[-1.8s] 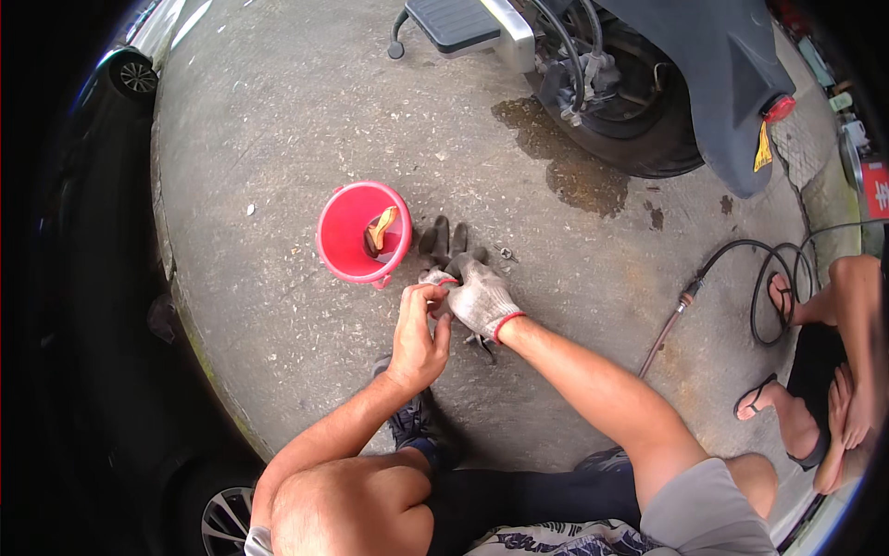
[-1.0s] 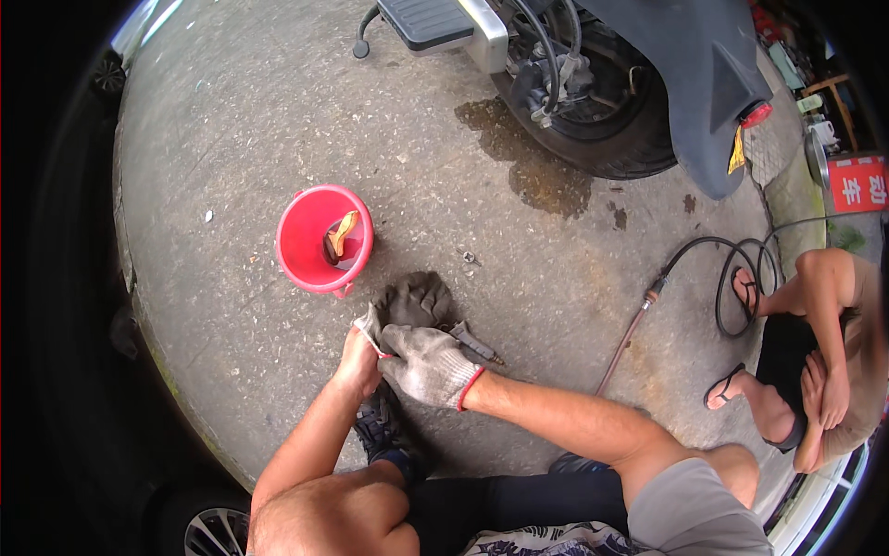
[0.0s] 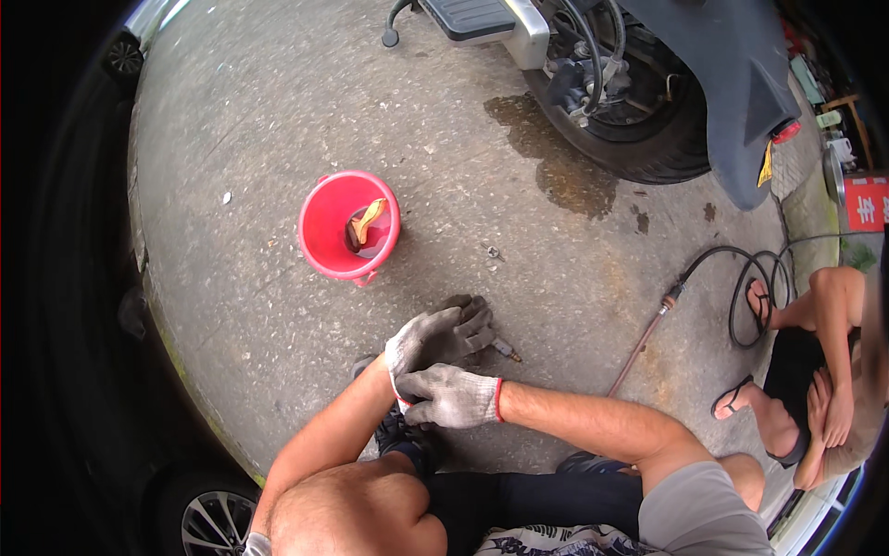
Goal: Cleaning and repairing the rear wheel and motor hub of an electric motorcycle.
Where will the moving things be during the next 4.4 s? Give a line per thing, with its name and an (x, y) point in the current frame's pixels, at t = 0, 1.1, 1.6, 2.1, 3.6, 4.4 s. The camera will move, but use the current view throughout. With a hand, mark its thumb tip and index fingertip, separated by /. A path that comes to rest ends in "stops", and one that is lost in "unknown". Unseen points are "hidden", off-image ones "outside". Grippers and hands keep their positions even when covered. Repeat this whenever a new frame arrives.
red plastic bucket: (350, 227) (387, 229) (435, 241) (450, 254) (452, 269) (452, 269)
yellow-handled paintbrush: (363, 225) (396, 232) (420, 247) (442, 261) (708, 221) (683, 206)
left hand: (452, 308)/(479, 302) (364, 232)/(355, 210) (407, 230)/(401, 212) (413, 235)/(411, 226) (587, 182)/(591, 139) (539, 186)/(539, 164)
right hand: (408, 418)/(411, 404) (425, 236)/(423, 217) (447, 243)/(451, 235) (452, 265)/(447, 260) (707, 246)/(702, 231) (651, 209)/(658, 188)

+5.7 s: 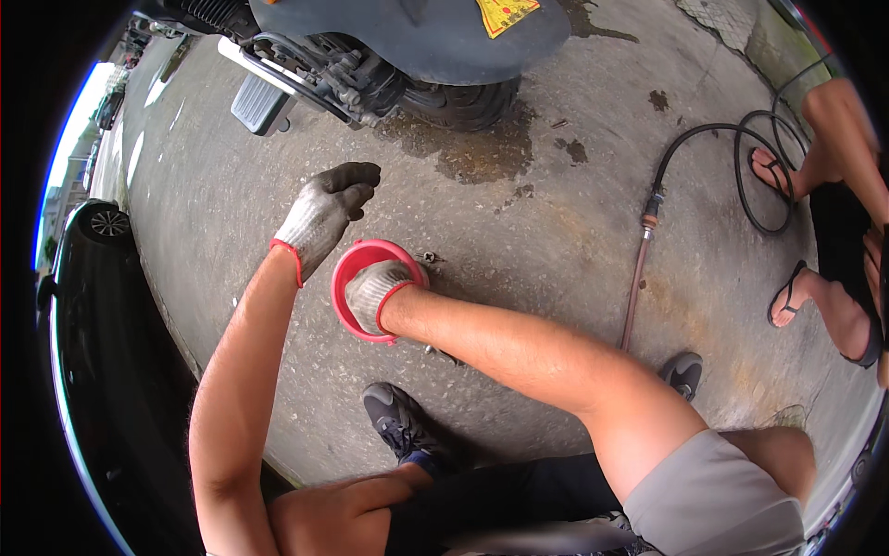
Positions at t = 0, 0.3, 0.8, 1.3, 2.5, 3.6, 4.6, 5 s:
yellow-handled paintbrush: hidden (392, 287) (557, 127) (558, 57) (546, 149) (553, 109) (549, 158) (523, 203)
motorcycle rear wheel with black tire: (451, 97) (451, 97) (433, 91) (431, 90) (448, 83) (442, 86) (456, 86) (458, 93)
left hand: (367, 188)/(375, 172) (403, 160)/(411, 147) (419, 142)/(431, 135) (410, 137)/(419, 132) (405, 133)/(422, 118) (410, 149)/(427, 118) (395, 138)/(419, 111) (393, 139)/(414, 117)
right hand: (368, 307)/(375, 303) (400, 287)/(397, 277) (596, 143)/(578, 135) (618, 83)/(593, 72) (566, 163)/(562, 147) (599, 131)/(583, 111) (557, 189)/(563, 168) (532, 216)/(529, 198)

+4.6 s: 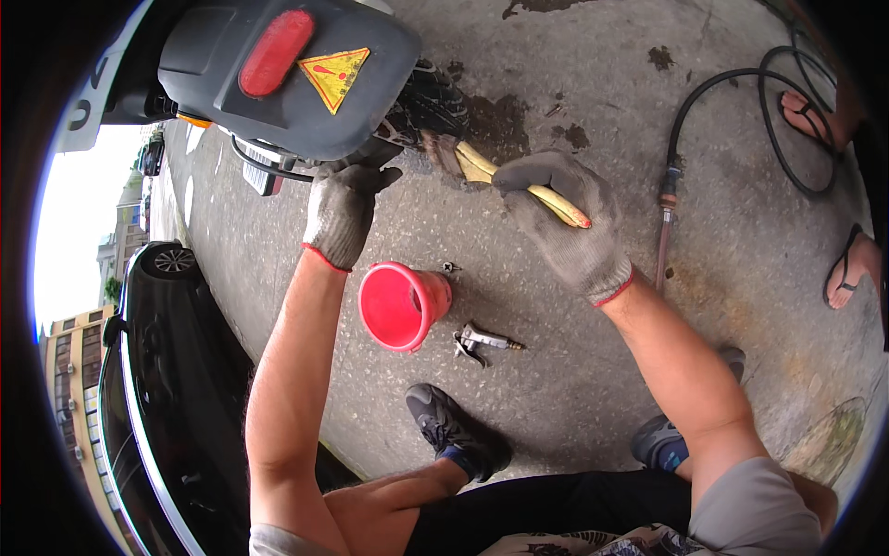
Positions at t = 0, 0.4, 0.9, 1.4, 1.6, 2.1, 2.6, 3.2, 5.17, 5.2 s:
yellow-handled paintbrush: (489, 171) (470, 223) (450, 257) (436, 283) (479, 219) (476, 148) (507, 144) (528, 148) (394, 316) (394, 317)
left hand: (374, 175)/(391, 144) (373, 176)/(388, 150) (376, 171)/(393, 147) (366, 164)/(389, 142) (366, 165)/(387, 142) (366, 166)/(385, 141) (389, 174)/(404, 155) (376, 177)/(386, 142) stops
right hand: (507, 200)/(503, 179) (483, 234)/(477, 217) (410, 318)/(410, 311) (453, 290)/(440, 276) (503, 231)/(492, 216) (518, 182)/(507, 153) (547, 150)/(534, 141) (560, 142)/(547, 136) (406, 313)/(404, 301) (407, 320)/(407, 309)

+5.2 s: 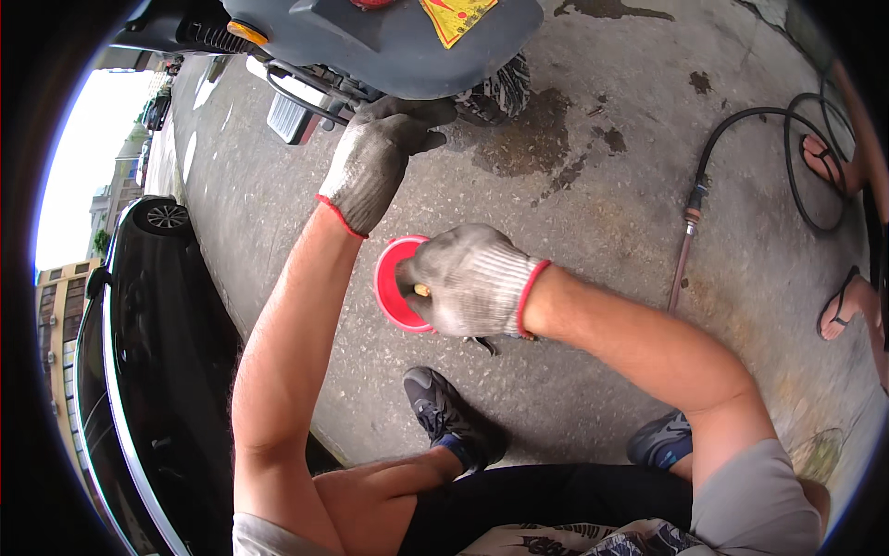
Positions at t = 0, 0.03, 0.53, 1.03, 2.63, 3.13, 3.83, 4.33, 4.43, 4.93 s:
yellow-handled paintbrush: (421, 291) (420, 291) (411, 297) (539, 145) (567, 155) (571, 56) (583, 125) (567, 157) (536, 136) (522, 138)
left hand: (415, 124)/(438, 106) (419, 126)/(444, 108) (429, 136)/(448, 111) (427, 126)/(440, 107) (432, 124)/(438, 113) (426, 139)/(443, 127) (434, 131)/(454, 112) (428, 136)/(444, 117) (428, 129)/(442, 109) (418, 124)/(416, 111)
right hand: (435, 288)/(432, 276) (430, 296)/(429, 286) (422, 302)/(418, 293) (574, 165)/(567, 149) (591, 160)/(584, 148) (637, 65)/(612, 56) (614, 143)/(605, 124) (574, 182)/(572, 160) (561, 180)/(559, 156) (544, 178)/(547, 153)

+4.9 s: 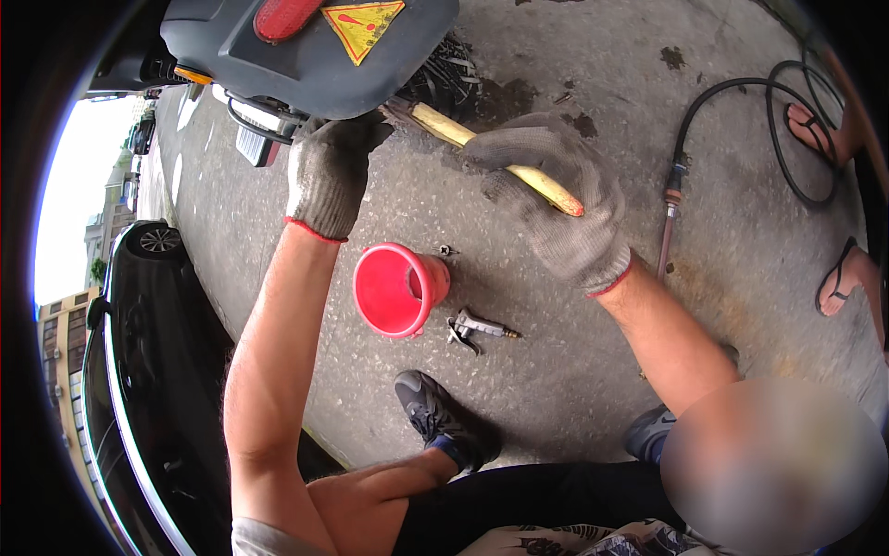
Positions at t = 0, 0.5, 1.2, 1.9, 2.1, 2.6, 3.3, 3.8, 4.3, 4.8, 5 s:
yellow-handled paintbrush: (465, 138) (536, 66) (529, 109) (408, 270) (412, 273) (422, 281) (476, 143) (533, 86) (530, 140) outside (535, 78)
left hand: (378, 132)/(376, 119) (400, 151)/(414, 123) (401, 147)/(410, 130) (391, 135)/(405, 114) (391, 142)/(408, 119) (392, 135)/(409, 113) (399, 150)/(413, 127) (380, 147)/(393, 109) (406, 158)/(417, 121) (411, 155)/(420, 130) (412, 156)/(423, 130)
right hand: (495, 176)/(492, 151) (583, 53)/(560, 57) (574, 107)/(556, 94) (408, 259)/(409, 251) (395, 304)/(395, 296) (441, 276)/(432, 267) (524, 166)/(519, 138) (583, 76)/(563, 72) (560, 123)/(554, 121) (585, 6)/outside (571, 78)/(552, 75)

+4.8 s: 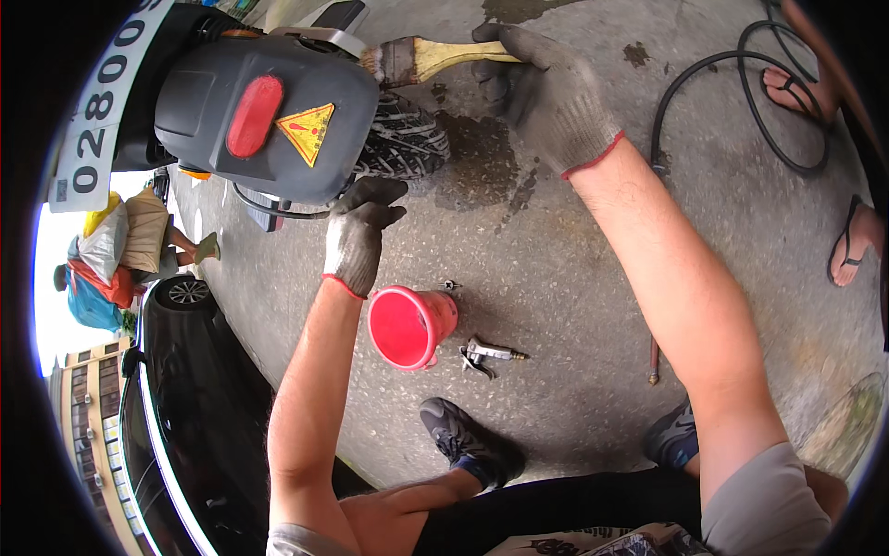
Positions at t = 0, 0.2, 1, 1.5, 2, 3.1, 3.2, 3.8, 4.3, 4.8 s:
yellow-handled paintbrush: (440, 56) (493, 116) (491, 191) (472, 181) (506, 186) (473, 134) (463, 201) (462, 199) (460, 197) (421, 211)
left hand: (394, 210)/(399, 185) (395, 210)/(402, 185) (366, 199)/(371, 179) (372, 203)/(377, 181) (379, 208)/(389, 179) (376, 208)/(387, 180) (376, 207)/(388, 180) (379, 207)/(393, 175) (383, 201)/(393, 180) (360, 194)/(367, 178)
right hand: (508, 42)/(478, 42) (525, 108)/(508, 109) (492, 209)/(489, 192) (503, 174)/(496, 164) (523, 178)/(519, 176) (524, 96)/(499, 105) (482, 161)/(472, 170) (407, 348)/(407, 338) (486, 240)/(476, 215) (456, 239)/(433, 218)

